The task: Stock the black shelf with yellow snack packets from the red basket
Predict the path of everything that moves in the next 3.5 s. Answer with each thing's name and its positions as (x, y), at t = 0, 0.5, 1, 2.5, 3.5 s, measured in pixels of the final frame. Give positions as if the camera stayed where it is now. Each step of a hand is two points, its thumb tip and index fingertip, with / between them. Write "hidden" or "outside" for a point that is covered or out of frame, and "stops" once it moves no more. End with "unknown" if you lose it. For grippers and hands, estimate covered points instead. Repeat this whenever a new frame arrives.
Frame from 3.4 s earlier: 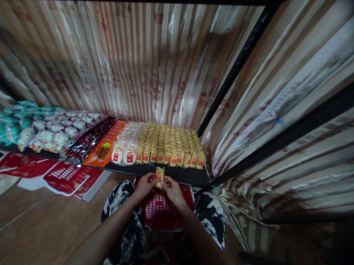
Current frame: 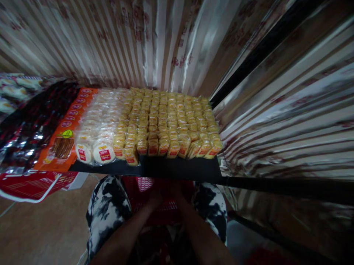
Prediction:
yellow snack packet: hidden hidden (162, 194) (162, 167) (142, 155)
right hand: (170, 180)/(167, 183) (170, 187)/(167, 185) (169, 195)/(166, 191) (163, 175)/(162, 171) (146, 160)/(148, 157)

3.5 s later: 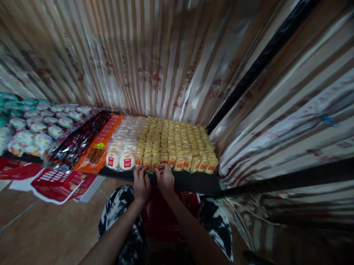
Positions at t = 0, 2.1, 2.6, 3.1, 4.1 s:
yellow snack packet: hidden hidden hidden (164, 204) (166, 190)
left hand: (145, 174)/(148, 167) (164, 210)/(166, 207) (164, 205)/(165, 201) (163, 206)/(161, 199) (160, 191)/(162, 179)

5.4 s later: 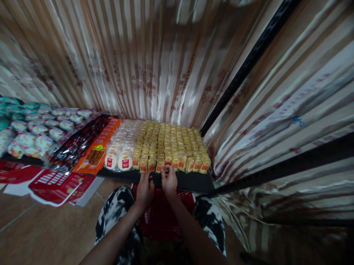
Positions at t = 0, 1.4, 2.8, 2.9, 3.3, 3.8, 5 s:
left hand: (150, 182)/(153, 171) (148, 174)/(147, 167) (132, 198)/(137, 189) (133, 194)/(138, 186) (146, 184)/(153, 172) (148, 186)/(158, 174) (207, 182)/(204, 173)
right hand: (163, 169)/(163, 168) (162, 168)/(162, 171) (165, 192)/(164, 187) (162, 185)/(161, 180) (162, 172)/(164, 166) (159, 170)/(165, 165) (206, 181)/(208, 171)

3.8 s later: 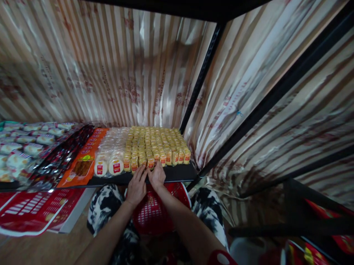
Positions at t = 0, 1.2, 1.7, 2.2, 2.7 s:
left hand: (142, 183)/(149, 170) (190, 169)/(187, 163) (169, 177)/(172, 172) (142, 177)/(141, 167) (152, 176)/(152, 167)
right hand: (150, 167)/(154, 162) (190, 169)/(190, 161) (186, 163)/(195, 159) (156, 172)/(154, 164) (159, 172)/(157, 163)

